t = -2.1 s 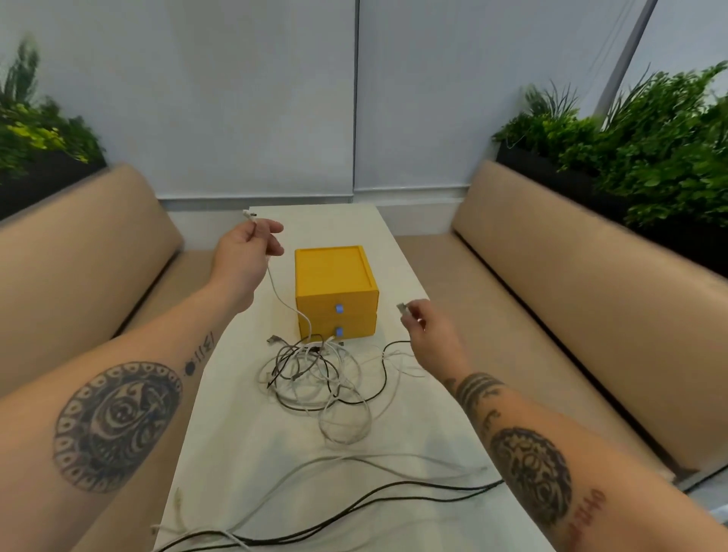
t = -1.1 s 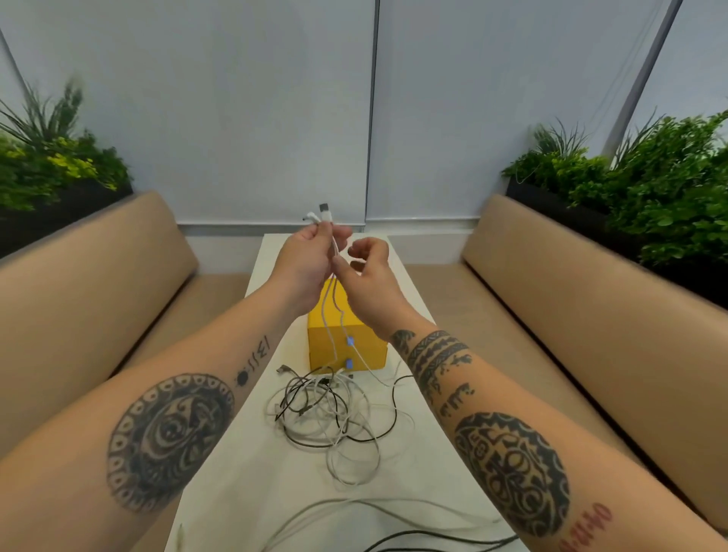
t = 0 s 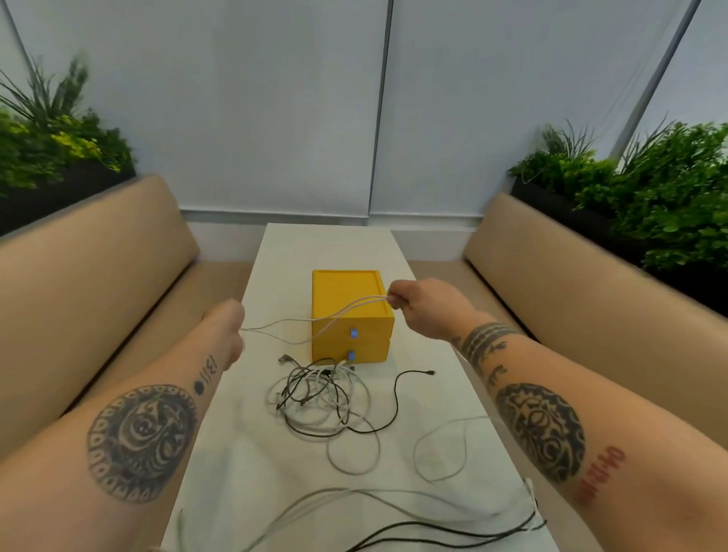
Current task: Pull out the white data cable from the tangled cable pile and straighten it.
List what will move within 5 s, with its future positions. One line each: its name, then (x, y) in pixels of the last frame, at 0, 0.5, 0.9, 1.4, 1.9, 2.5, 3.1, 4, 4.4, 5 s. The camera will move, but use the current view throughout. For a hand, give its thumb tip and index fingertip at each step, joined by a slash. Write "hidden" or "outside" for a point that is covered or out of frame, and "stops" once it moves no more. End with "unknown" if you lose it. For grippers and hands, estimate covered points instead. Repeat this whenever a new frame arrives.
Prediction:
white data cable: (381, 298) (341, 288) (353, 306) (374, 346) (371, 376) (340, 338) (322, 462) (350, 523) (351, 519) hidden
bundle of black and white cables: (375, 519) (375, 519) (375, 519) (375, 519) (375, 519) (375, 519) (375, 519) (375, 519) (341, 548) (362, 533)
right hand: (392, 296)/(397, 307) (362, 287)/(360, 296) (450, 325)/(447, 333) (501, 377)/(497, 384) (492, 417)/(475, 408) (389, 337)/(392, 352) (448, 444)/(453, 462) (466, 490)/(476, 503) (463, 496)/(471, 509) (473, 497)/(474, 508)

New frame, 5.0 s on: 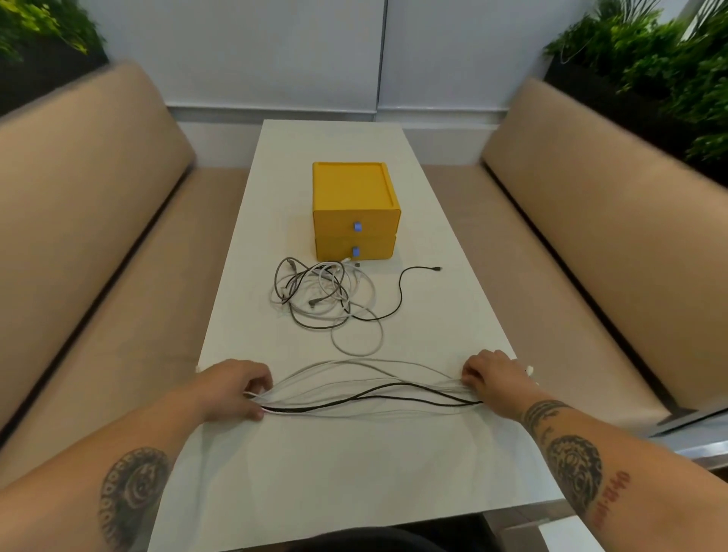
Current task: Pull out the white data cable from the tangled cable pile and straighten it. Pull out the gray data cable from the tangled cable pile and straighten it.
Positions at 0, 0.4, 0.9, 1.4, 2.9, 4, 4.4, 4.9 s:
black USB cable: (359, 319) (359, 319) (359, 319) (366, 320) (366, 91) (390, 111) (396, 162) (356, 138)
tangle of white cables: (333, 296) (333, 296) (333, 296) (333, 296) (352, 275) (355, 302) stops
left hand: (258, 419)/(263, 396) (253, 424)/(252, 400) (309, 337)/(309, 341) (338, 327)/(337, 317) (358, 193)/(347, 181) (336, 62)/(349, 84) (331, 103)/(341, 120) (333, 127)/(331, 151)
right hand: (469, 373)/(470, 381) (455, 358)/(455, 365) (406, 332)/(404, 337) (381, 323)/(379, 313) outside (396, 190)/(390, 201) (423, 202)/(424, 178) (368, 122)/(380, 148)

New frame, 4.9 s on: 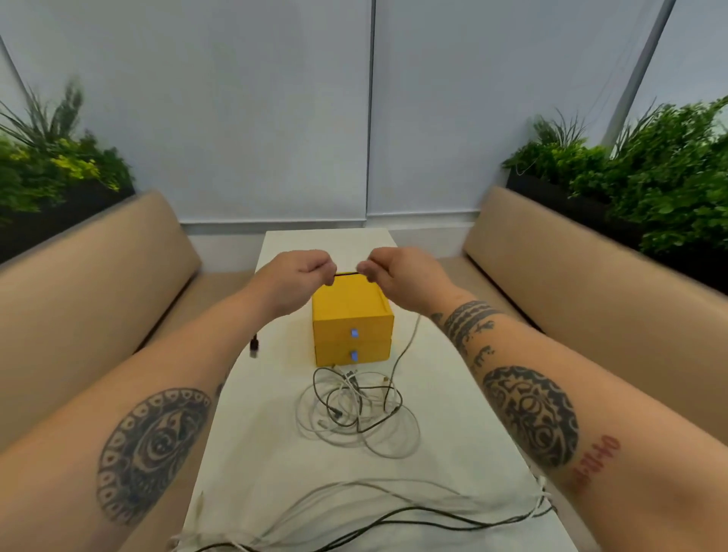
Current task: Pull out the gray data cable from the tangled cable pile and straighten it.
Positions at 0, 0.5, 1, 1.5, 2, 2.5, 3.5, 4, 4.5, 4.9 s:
black USB cable: (350, 273) (371, 290) (384, 331) (349, 326) (328, 368) (317, 488) (371, 499) hidden hidden hidden
bundle of black and white cables: (370, 514) (370, 514) (370, 514) (370, 514) (370, 514) (370, 514) (364, 515) (392, 508) (396, 511) (368, 511)
left hand: (330, 265)/(329, 285) (272, 278)/(281, 293) (251, 302)/(254, 319) (348, 318)/(343, 334) (259, 365)/(265, 383) (201, 515)/(203, 524) (324, 537)/(333, 518) (311, 534)/(317, 525) (307, 532)/(313, 515) (315, 525)/(317, 502)
right hand: (360, 261)/(371, 278) (437, 289)/(446, 309) (506, 348)/(513, 369) (349, 330)/(343, 342) (380, 360)/(386, 380) (414, 465)/(409, 480) (405, 496)/(403, 498) (461, 499)/(459, 505) (499, 492)/(505, 504) (425, 512)/(420, 481)

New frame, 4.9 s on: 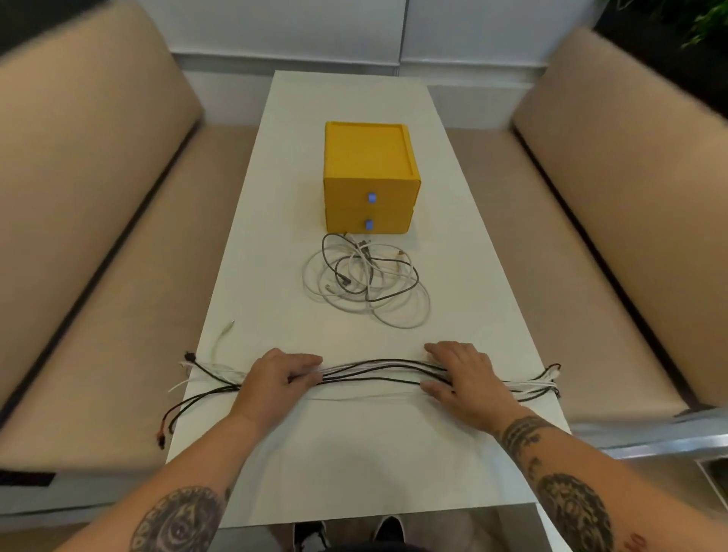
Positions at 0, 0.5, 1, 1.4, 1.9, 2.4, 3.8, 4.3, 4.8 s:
gray data cable: (395, 295) (395, 295) (395, 295) (395, 295) (386, 300) (395, 156) (425, 15) (432, 6) (462, 87)
tangle of white cables: (365, 283) (365, 283) (365, 283) (365, 283) (363, 278) (387, 245) (406, 236) (411, 233) (406, 221)
bundle of black and white cables: (370, 371) (345, 371) (363, 368) (368, 361) (402, 352) stops
left hand: (318, 375)/(321, 357) (284, 381)/(285, 381) (281, 374)/(280, 373) (282, 377)/(281, 379) (352, 291)/(352, 293) (378, 227)/(377, 219) (403, 144)/(395, 133) (421, 138)/(413, 141) (384, 66)/(398, 61)
right hand: (426, 378)/(425, 351) (407, 372)/(402, 360) (423, 378)/(413, 365) (422, 376)/(412, 363) (395, 301)/(391, 283) (410, 146)/(404, 161) (442, 4)/(430, 22) outside (495, 72)/(487, 118)

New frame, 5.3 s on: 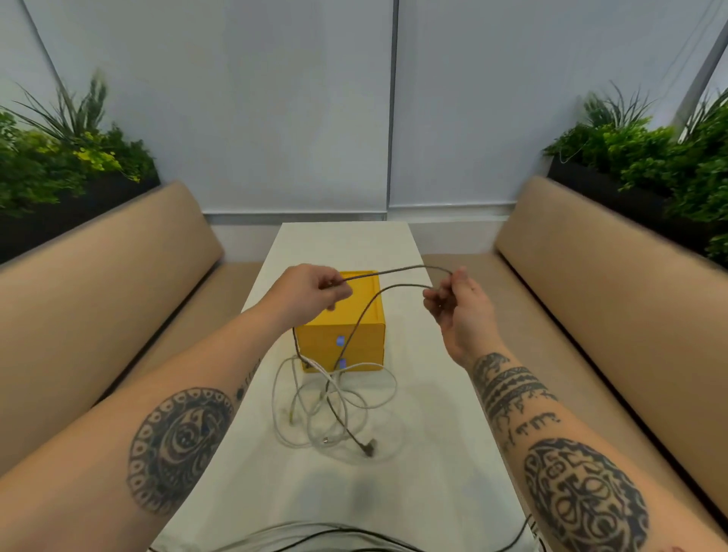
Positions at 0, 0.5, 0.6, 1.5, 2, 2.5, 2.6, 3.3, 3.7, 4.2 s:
gray data cable: (432, 267) (403, 277) (397, 271) (435, 155) (407, 110) (409, 360) (411, 369) (423, 328) (379, 369) (363, 422)
tangle of white cables: (324, 401) (348, 421) (348, 421) (348, 421) (348, 421) (348, 421) (348, 421) (349, 419) (355, 424) (356, 427)
left hand: (350, 288)/(345, 295) (312, 263)/(324, 262) (315, 247)/(326, 247) (354, 222)/(368, 239) (344, 187)/(358, 199) (336, 305)/(339, 299) (346, 315)/(350, 306) (350, 311)/(355, 320) (337, 326)/(339, 344) (347, 337)/(356, 321)
right hand: (457, 270)/(443, 284) (444, 314)/(425, 331) (435, 319)/(417, 339) (403, 283)/(408, 272) (358, 292)/(346, 302) (377, 266)/(370, 270) (379, 261)/(367, 264) (352, 346)/(354, 363) (396, 363)/(390, 379) (361, 327)/(357, 321)

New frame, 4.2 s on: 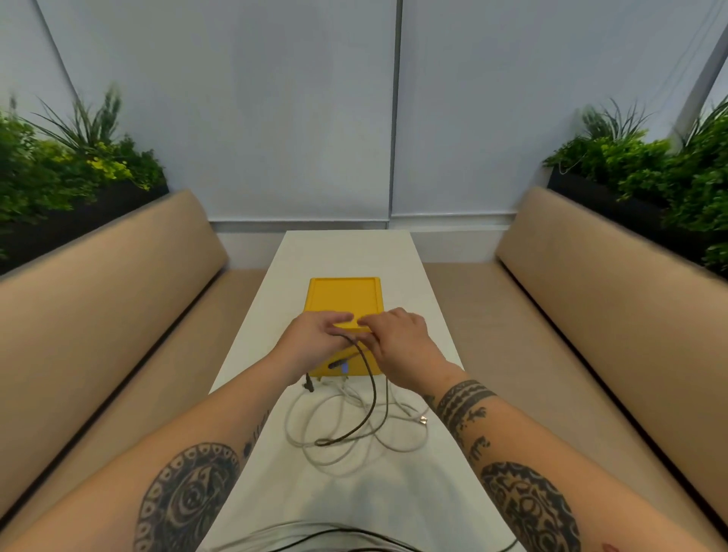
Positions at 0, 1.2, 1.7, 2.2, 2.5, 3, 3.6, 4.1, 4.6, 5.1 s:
gray data cable: (364, 421) (408, 321) (399, 329) (361, 305) (379, 321) (389, 357) (349, 461) (324, 515) (320, 542) hidden
left hand: (349, 339)/(358, 324) (304, 316)/(310, 315) (281, 349)/(281, 364) (353, 296)/(339, 324) (330, 305)/(308, 327) (302, 329)/(279, 351) (210, 418)/(206, 435) (173, 480)/(153, 497) (195, 518)/(196, 519) (248, 544)/(250, 546)
right hand: (363, 329)/(359, 324) (434, 321)/(454, 344) (438, 319)/(455, 343) (368, 301)/(377, 325) (411, 319)/(409, 339) (483, 375)/(483, 393) (492, 490)/(499, 512) (485, 548)/outside (471, 536)/(476, 535) (387, 550)/(388, 546)

